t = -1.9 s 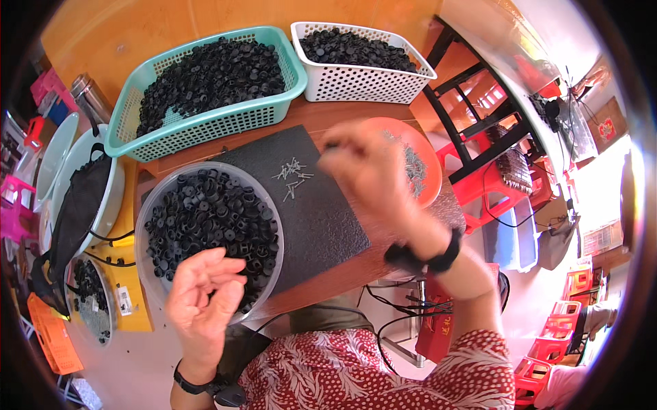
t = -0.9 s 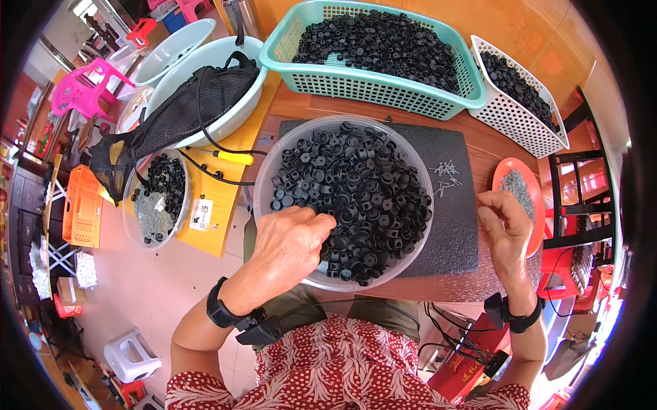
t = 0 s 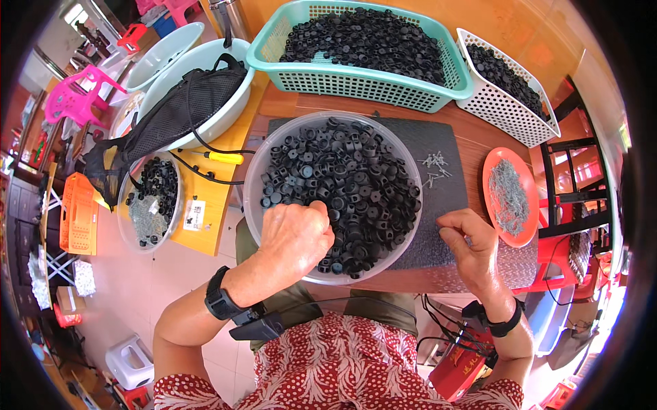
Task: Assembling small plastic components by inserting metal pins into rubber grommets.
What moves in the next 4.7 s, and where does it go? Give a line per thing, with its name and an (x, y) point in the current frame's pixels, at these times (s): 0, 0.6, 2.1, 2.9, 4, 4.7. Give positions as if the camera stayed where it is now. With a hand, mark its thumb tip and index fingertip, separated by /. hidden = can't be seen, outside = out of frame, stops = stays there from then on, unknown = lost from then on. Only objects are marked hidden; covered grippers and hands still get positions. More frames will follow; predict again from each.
black plastic plunger: hidden (337, 253) (344, 257) (343, 252) (342, 245) (353, 254)
left hand: (326, 227)/(315, 226) (330, 256)/(332, 248) (338, 261)/(337, 242) (341, 259)/(336, 238) (340, 252)/(339, 235) (349, 264)/(350, 240)
right hand: (446, 233)/(446, 225) (381, 264)/(383, 247) (363, 262)/(362, 246) (448, 197)/(449, 189) (439, 181)/(442, 175) (370, 255)/(371, 238)

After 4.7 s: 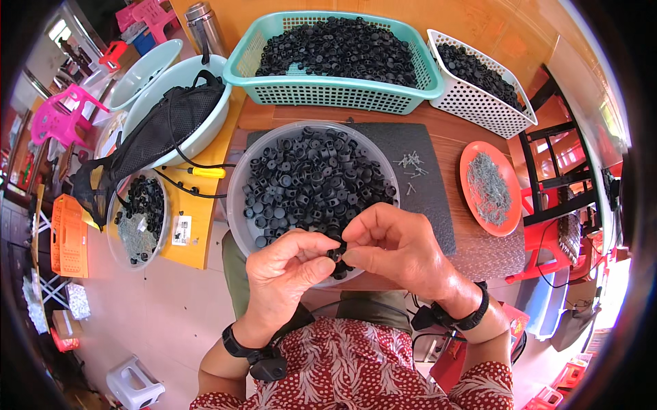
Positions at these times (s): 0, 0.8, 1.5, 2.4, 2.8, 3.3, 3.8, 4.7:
black plastic plunger: (335, 255) (325, 253) (326, 247) (309, 241) (317, 246) (309, 236) (319, 242) (328, 249)
black plastic round housing: hidden hidden hidden hidden (328, 261) (324, 252) (338, 244) (344, 243)
small metal spring pin: (342, 256) (331, 252) hidden (318, 240) (327, 245) (319, 233) (328, 240) (337, 249)
left hand: (332, 265)/(331, 242) (328, 260)/(322, 241) (326, 255)/(324, 236) (310, 248)/(307, 231) (318, 253)/(314, 234) (309, 244)/(305, 229) (314, 251)/(315, 232) (330, 262)/(324, 241)
right hand: (351, 254)/(351, 238) (342, 251)/(345, 237) (336, 241)/(341, 230) (361, 285)/(352, 274) (338, 269)/(341, 258) (329, 267)/(337, 245) (341, 262)/(339, 236) (353, 251)/(343, 228)

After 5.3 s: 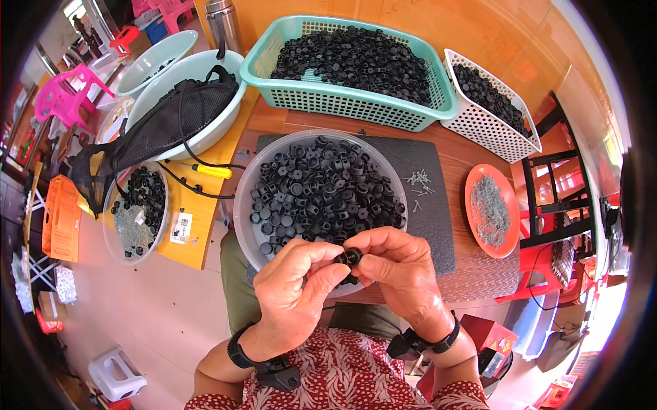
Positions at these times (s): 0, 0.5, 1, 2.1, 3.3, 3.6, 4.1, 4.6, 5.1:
black plastic plunger: (341, 259) (341, 261) (344, 263) (350, 265) (352, 275) (373, 260) hidden hidden hidden
black plastic round housing: (352, 256) (350, 259) (353, 261) (355, 266) (355, 276) (376, 261) hidden hidden hidden
left hand: (345, 271)/(336, 251) (345, 271)/(337, 253) (343, 275)/(340, 250) (352, 281)/(352, 249) (361, 290)/(353, 271) (369, 270)/(367, 241) (278, 243)/(274, 224) (277, 260)/(283, 252) (295, 275)/(299, 264)
right hand: (361, 262)/(353, 240) (358, 267)/(352, 246) (358, 271)/(357, 251) (362, 269)/(361, 259) (367, 284)/(368, 264) (372, 273)/(390, 245) (516, 113)/(520, 110) (469, 192)/(467, 184) (434, 233)/(431, 225)

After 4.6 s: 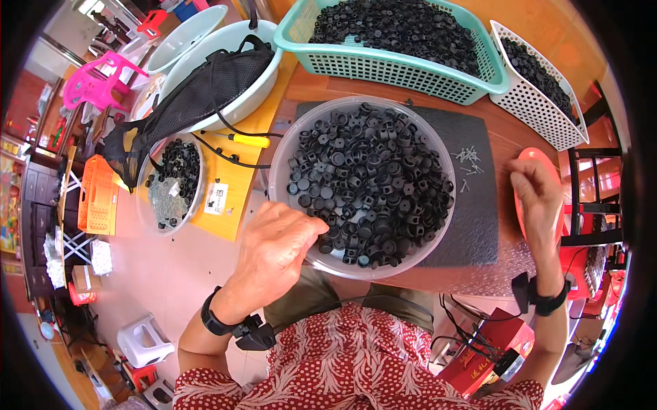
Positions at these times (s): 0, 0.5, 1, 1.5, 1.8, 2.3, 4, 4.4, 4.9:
black plastic plunger: hidden hidden hidden (370, 246) (365, 232) (372, 238) (392, 250) stops
black plastic round housing: hidden hidden hidden hidden (393, 237) (403, 238) (463, 226) stops
left hand: (313, 235)/(319, 227) (331, 251)/(336, 241) (342, 251)/(340, 235) (365, 251)/(367, 234) (367, 241)/(368, 216) (373, 249)/(374, 227) (394, 259)/(385, 238) (395, 252)/(382, 231) (394, 256)/(387, 234)
right hand: (518, 177)/(517, 168) (480, 219)/(479, 209) (456, 244)/(458, 232) (382, 262)/(390, 239) (399, 252)/(408, 233) (408, 247)/(412, 229) (410, 277)/(409, 254) (480, 214)/(484, 204) (466, 189)/(471, 190)

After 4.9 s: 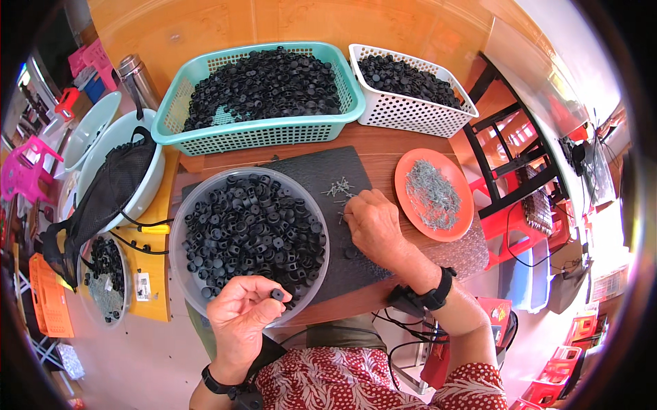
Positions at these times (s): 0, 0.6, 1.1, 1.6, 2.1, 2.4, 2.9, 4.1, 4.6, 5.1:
black plastic plunger: (277, 294) (278, 296) (284, 298) (284, 298) (284, 298) (282, 297) (282, 290) (292, 302) (292, 297) (294, 294)
black plastic round housing: (350, 252) (350, 252) (350, 252) (350, 252) (350, 252) (350, 252) (351, 253) (312, 286) (305, 291) (304, 290)
left hand: (280, 303)/(270, 286) (275, 306)/(273, 287) (279, 306)/(277, 288) (283, 307)/(278, 288) (285, 304)/(275, 289) (281, 298)/(273, 293) (280, 299)/(277, 284) (295, 314)/(284, 292) (296, 308)/(285, 291) (298, 305)/(283, 291)
right hand: (351, 216)/(355, 215) (352, 242)/(343, 225) (304, 301)/(303, 285) (301, 301)/(296, 293) (304, 303)/(293, 294) (303, 304)/(289, 288) (356, 261)/(355, 244) (321, 286)/(305, 271) (315, 291)/(299, 275) (313, 290)/(304, 273)

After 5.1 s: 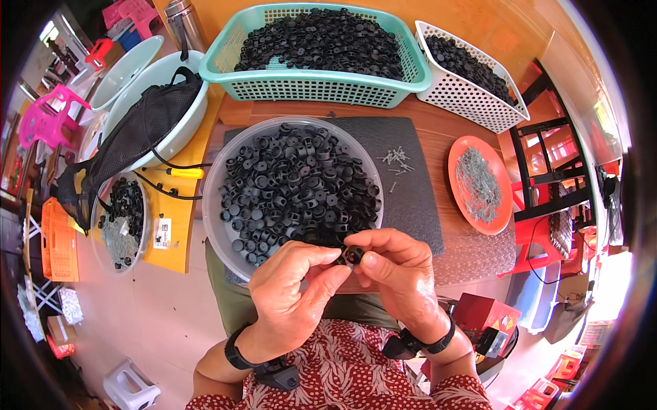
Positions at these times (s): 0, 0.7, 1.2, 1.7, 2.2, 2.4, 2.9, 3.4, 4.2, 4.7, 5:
left hand: (345, 271)/(332, 254) (347, 269)/(335, 256) (346, 273)/(334, 256) (351, 268)/(339, 255) (347, 275)/(337, 247) (348, 280)/(341, 245) (354, 284)/(345, 251) (357, 281)/(352, 251) (357, 280)/(347, 252) stops
right hand: (363, 257)/(355, 237) (364, 255)/(358, 237) (363, 258)/(358, 244) (369, 255)/(363, 242) (363, 260)/(360, 246) (363, 264)/(357, 252) (364, 268)/(360, 258) (365, 264)/(363, 258) (362, 262)/(359, 258) stops

